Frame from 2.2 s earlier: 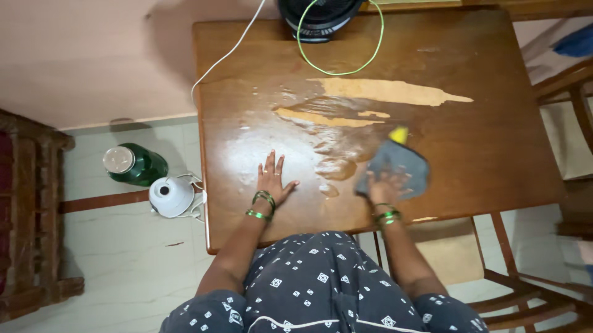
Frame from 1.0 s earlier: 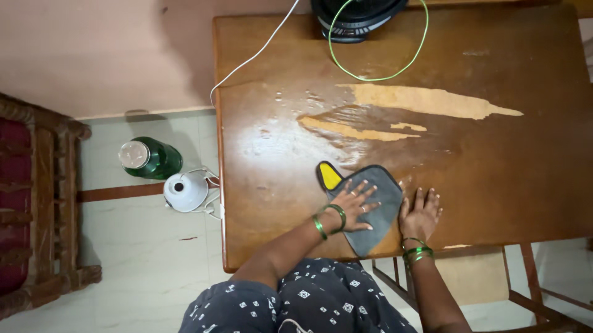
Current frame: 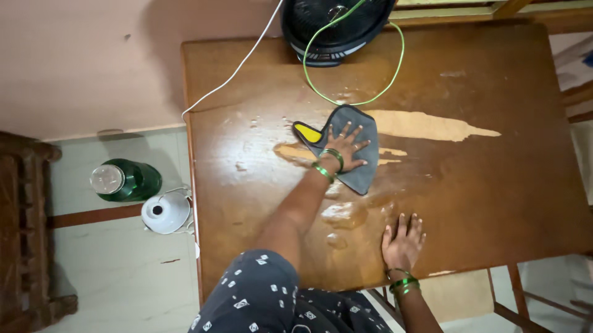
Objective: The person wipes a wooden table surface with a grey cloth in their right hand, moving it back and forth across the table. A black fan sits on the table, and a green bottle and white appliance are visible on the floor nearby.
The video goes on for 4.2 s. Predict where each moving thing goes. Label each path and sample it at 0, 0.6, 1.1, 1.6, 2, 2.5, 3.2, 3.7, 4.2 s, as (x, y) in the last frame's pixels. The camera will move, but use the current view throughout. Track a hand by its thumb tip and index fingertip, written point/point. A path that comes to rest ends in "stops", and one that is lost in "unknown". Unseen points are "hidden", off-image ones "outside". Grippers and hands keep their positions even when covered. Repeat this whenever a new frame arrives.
grey cloth with yellow corner: (348, 146) (247, 76) (260, 64) (247, 136) (290, 236) (313, 242) (237, 234) (391, 242) (240, 232)
left hand: (363, 164)/(366, 142) (257, 83)/(240, 67) (267, 75)/(252, 56) (251, 147)/(234, 125) (296, 245)/(284, 219) (320, 253)/(304, 226) (245, 240)/(219, 227) (392, 254)/(387, 225) (258, 227)/(229, 224)
right hand: (388, 227)/(403, 215) (386, 228)/(401, 215) (387, 229)/(402, 217) (388, 222)/(402, 209) (387, 212)/(401, 199) (390, 224)/(403, 206) (409, 257)/(415, 235) (412, 266)/(417, 241) (410, 269)/(414, 238)

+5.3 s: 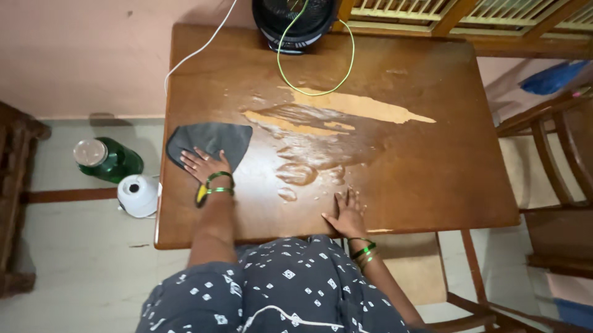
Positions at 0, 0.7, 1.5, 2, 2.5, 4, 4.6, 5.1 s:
grey cloth with yellow corner: (208, 152) (327, 185) (230, 113) (373, 139) (330, 173) (373, 161) (461, 179) (413, 134)
left hand: (222, 150)/(193, 146) (323, 201)/(323, 177) (238, 122)/(218, 111) (371, 155)/(372, 139) (331, 189)/(331, 169) (297, 167)/(281, 142) (295, 168)/(279, 144) (296, 169)/(280, 147)
right hand: (324, 215)/(338, 194) (357, 209)/(361, 213) (398, 191)/(415, 183) (401, 194)/(417, 186) (411, 199)/(421, 189) (360, 179)/(370, 163) (432, 171)/(453, 165) (389, 148)/(400, 131)

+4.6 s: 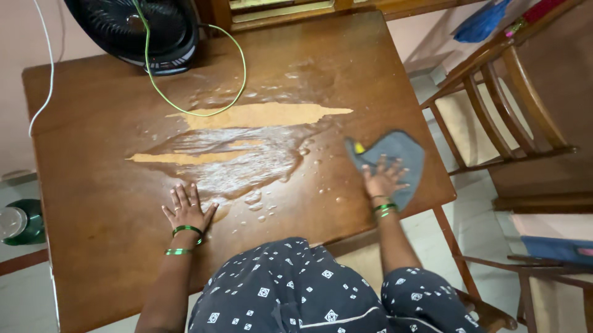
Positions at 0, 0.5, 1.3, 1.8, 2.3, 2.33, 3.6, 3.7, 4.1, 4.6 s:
grey cloth with yellow corner: (391, 167) (333, 134) (300, 198) (382, 201) (221, 234) (219, 234) (361, 175) (388, 180) (410, 157) (307, 81)
left hand: (217, 205)/(192, 183) (219, 205)/(195, 185) (221, 206)/(197, 186) (191, 221)/(163, 202) (123, 233)/(82, 227) (123, 233)/(82, 227) (130, 229)/(98, 227) (144, 222)/(110, 221) (153, 195)/(119, 198) (151, 198)/(117, 199)
right hand: (362, 167)/(381, 154) (312, 154)/(320, 133) (289, 224)/(293, 199) (355, 209)/(375, 194) (219, 268)/(212, 240) (219, 269)/(211, 241) (335, 181)/(353, 165) (363, 177)/(385, 165) (389, 147)/(412, 143) (288, 96)/(300, 80)

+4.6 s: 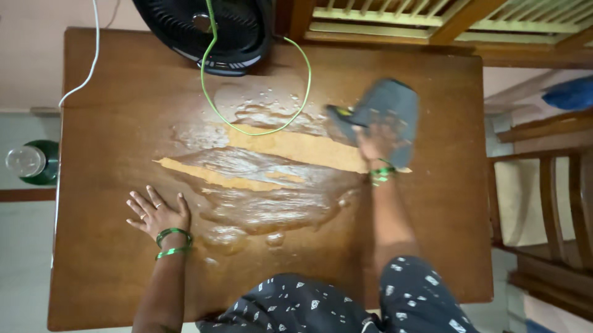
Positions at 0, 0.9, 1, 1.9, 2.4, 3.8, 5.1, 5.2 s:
grey cloth with yellow corner: (384, 118) (419, 74) (444, 87) (347, 230) (404, 267) (280, 237) (470, 228) (475, 218)
left hand: (180, 195)/(146, 186) (188, 201)/(155, 193) (188, 200)/(155, 192) (198, 192)/(172, 174) (191, 216)/(178, 192) (191, 215)/(177, 192) (205, 245)/(168, 192) (204, 245)/(168, 191)
right hand: (356, 128)/(375, 113) (394, 74)/(413, 61) (417, 87)/(436, 76) (319, 251)/(333, 227) (372, 257)/(398, 244) (274, 263)/(277, 236) (443, 210)/(472, 204) (448, 198)/(476, 196)

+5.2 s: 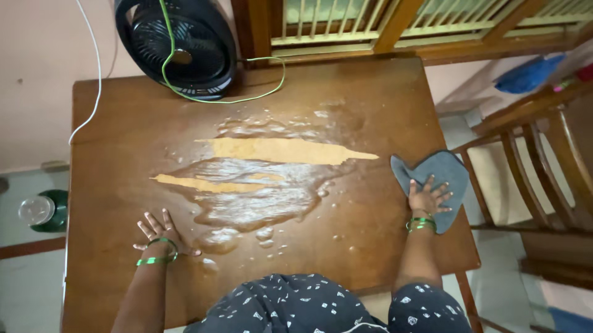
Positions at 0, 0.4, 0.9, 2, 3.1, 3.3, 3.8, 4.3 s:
grey cloth with yellow corner: (435, 188) (332, 114) (331, 77) (374, 222) (216, 258) (187, 270) (370, 251) (277, 193)
left hand: (201, 253)/(164, 210) (199, 247)/(161, 203) (198, 252)/(162, 210) (197, 241)/(170, 215) (131, 279)/(104, 260) (129, 280)/(103, 262) (121, 282)/(96, 259) (118, 278)/(92, 257)
right hand: (409, 176)/(432, 170) (313, 129)/(322, 110) (315, 89)/(326, 75) (346, 225)/(365, 208) (207, 288)/(206, 258) (190, 297)/(183, 269) (340, 243)/(370, 233) (250, 213)/(267, 187)

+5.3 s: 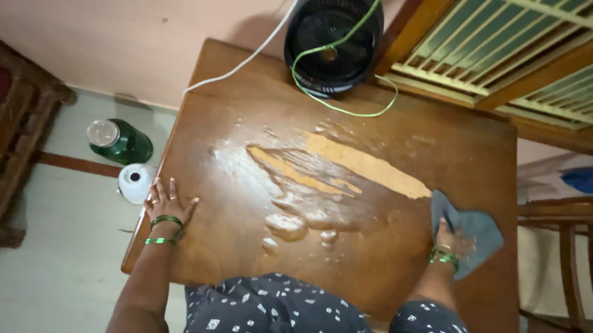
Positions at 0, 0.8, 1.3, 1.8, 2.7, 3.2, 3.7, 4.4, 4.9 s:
grey cloth with yellow corner: (465, 233) (265, 123) (253, 79) (196, 99) (260, 205) (292, 214) (284, 231) (286, 241) (413, 288)
left hand: (197, 199)/(172, 177) (199, 189)/(187, 159) (203, 189)/(191, 160) (205, 189)/(186, 158) (202, 197)/(175, 162) (196, 224)/(180, 188) (191, 240)/(177, 210) (201, 233)/(177, 212) (211, 234)/(189, 206)
right hand: (442, 213)/(467, 220) (237, 146)/(249, 128) (241, 98)/(243, 87) (174, 129)/(172, 111) (236, 231)/(242, 208) (257, 229)/(271, 209) (262, 253)/(266, 234) (267, 260)/(270, 240) (378, 268)/(395, 255)

